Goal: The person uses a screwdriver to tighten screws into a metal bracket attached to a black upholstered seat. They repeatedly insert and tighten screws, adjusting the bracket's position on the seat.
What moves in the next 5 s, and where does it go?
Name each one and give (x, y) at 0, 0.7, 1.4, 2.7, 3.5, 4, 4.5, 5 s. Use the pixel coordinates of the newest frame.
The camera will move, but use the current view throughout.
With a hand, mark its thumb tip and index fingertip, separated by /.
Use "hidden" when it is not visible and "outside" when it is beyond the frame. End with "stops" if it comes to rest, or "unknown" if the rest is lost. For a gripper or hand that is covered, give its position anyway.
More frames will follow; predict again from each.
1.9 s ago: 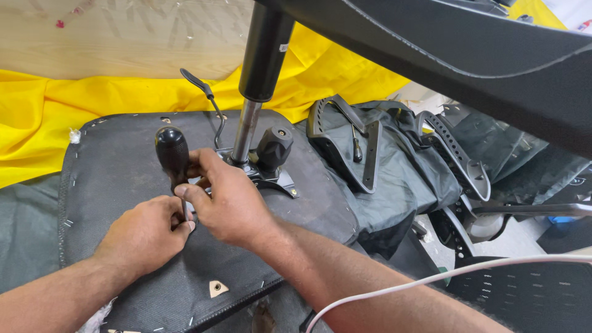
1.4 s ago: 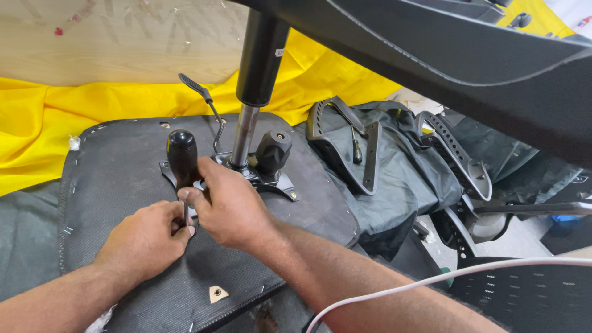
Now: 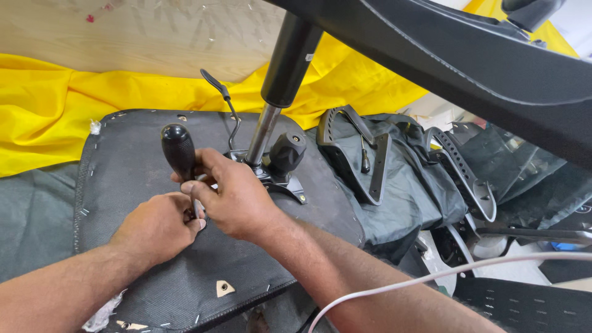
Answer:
black-handled screwdriver: (184, 166) (194, 166) (198, 171) (199, 166) (207, 167) (206, 162) (199, 162) (207, 164)
right hand: (188, 189)/(188, 167) (185, 187)/(193, 166) (189, 147)/(169, 115) (196, 168)/(186, 118) (199, 175)/(200, 121) (188, 168)/(198, 116) (193, 159)/(196, 103) (182, 156)/(206, 122)

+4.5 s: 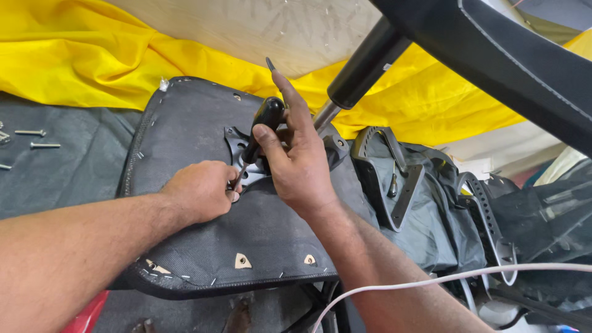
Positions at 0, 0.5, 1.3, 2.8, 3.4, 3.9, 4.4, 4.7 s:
black-handled screwdriver: (257, 139) (262, 143) (253, 142) (154, 172) (197, 162) (283, 133) (287, 128) (284, 121)
short silver screw: (234, 190) (235, 194) (232, 196) hidden hidden (227, 201) stops
left hand: (236, 197)/(234, 194) (234, 199)/(229, 196) (236, 198)/(230, 195) (74, 184)/(65, 160) (77, 151)/(71, 144) (220, 132)/(221, 126) (223, 135)/(227, 138) (232, 139)/(231, 135)
right hand: (260, 134)/(277, 84) (250, 128)/(280, 104) (251, 131)/(265, 91) (171, 195)/(138, 186) (203, 188)/(187, 160) (278, 138)/(295, 118) (277, 133)/(295, 112) (270, 128)/(285, 104)

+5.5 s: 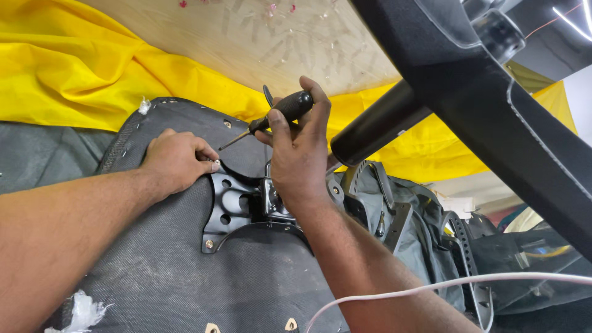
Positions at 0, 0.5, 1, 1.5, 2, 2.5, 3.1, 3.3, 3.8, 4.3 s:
black-handled screwdriver: (268, 119) (261, 124) (255, 121) (261, 120) (256, 118) (254, 120) (249, 116) (246, 116) (250, 111) (252, 112)
right hand: (274, 115)/(304, 82) (261, 118)/(284, 86) (248, 109)/(275, 85) (257, 98)/(281, 93) (260, 105)/(282, 101) (248, 99)/(258, 88) (248, 99)/(257, 64) (245, 104)/(258, 45) (255, 102)/(261, 60) (260, 101)/(266, 64)

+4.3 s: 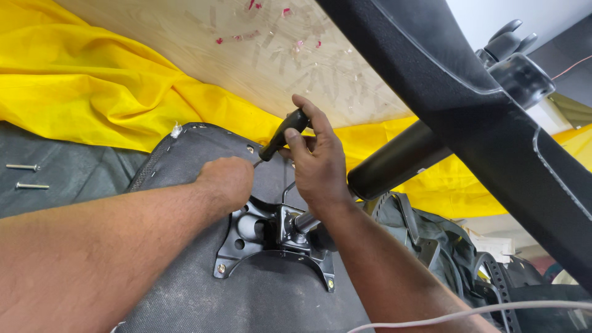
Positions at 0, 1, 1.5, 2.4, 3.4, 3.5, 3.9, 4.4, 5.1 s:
left hand: (237, 186)/(240, 183) (237, 185)/(241, 182) (248, 188)/(250, 177) (241, 181)/(247, 175) (241, 183)/(249, 172) (243, 179)/(251, 167) (249, 180)/(249, 171) (244, 178)/(249, 168) (234, 182)/(238, 178)
right hand: (286, 131)/(294, 96) (283, 135)/(288, 108) (277, 131)/(285, 107) (283, 130)/(292, 91) (282, 129)/(287, 104) (277, 137)/(288, 118) (281, 137)/(290, 119) (276, 135)/(292, 117) (280, 127)/(284, 81)

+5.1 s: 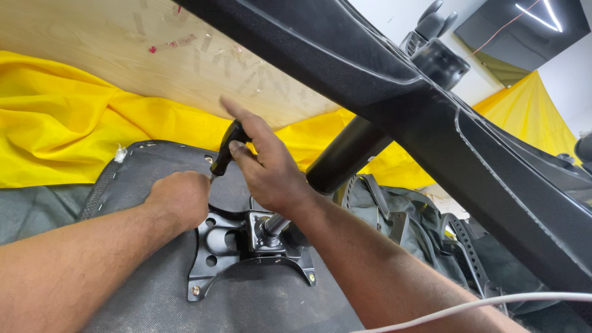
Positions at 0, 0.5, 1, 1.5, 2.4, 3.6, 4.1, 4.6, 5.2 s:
left hand: (195, 201)/(199, 195) (198, 204)/(198, 194) (200, 201)/(203, 195) (194, 202)/(197, 197) (199, 199)/(205, 190) (201, 198)/(204, 197) (205, 193)/(205, 197) (202, 198)/(205, 196) (200, 197)/(200, 195)
right hand: (226, 141)/(220, 93) (229, 139)/(218, 117) (230, 148)/(220, 121) (232, 144)/(227, 112) (227, 147)/(231, 114) (226, 147)/(216, 117) (229, 156)/(233, 118) (230, 147)/(238, 96) (213, 138)/(240, 95)

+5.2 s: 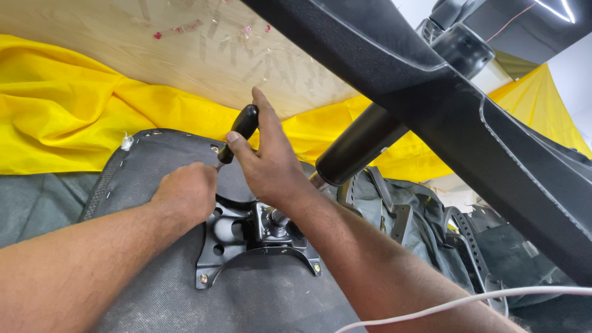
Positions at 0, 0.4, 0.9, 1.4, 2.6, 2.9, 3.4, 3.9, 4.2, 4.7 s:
left hand: (207, 188)/(207, 186) (210, 184)/(212, 181) (216, 186)/(215, 180) (216, 183)/(214, 182) (199, 188)/(200, 189) (199, 194)/(199, 191) (208, 201)/(199, 190) (204, 198)/(198, 190) (213, 193)/(200, 187) (214, 193)/(206, 187)
right hand: (225, 128)/(254, 83) (233, 139)/(248, 124) (235, 143)/(251, 128) (233, 141)/(234, 117) (231, 139)/(239, 108) (235, 138)/(239, 96) (235, 145)/(241, 113) (240, 133)/(247, 94) (252, 139)/(251, 112) (245, 133)/(258, 108)

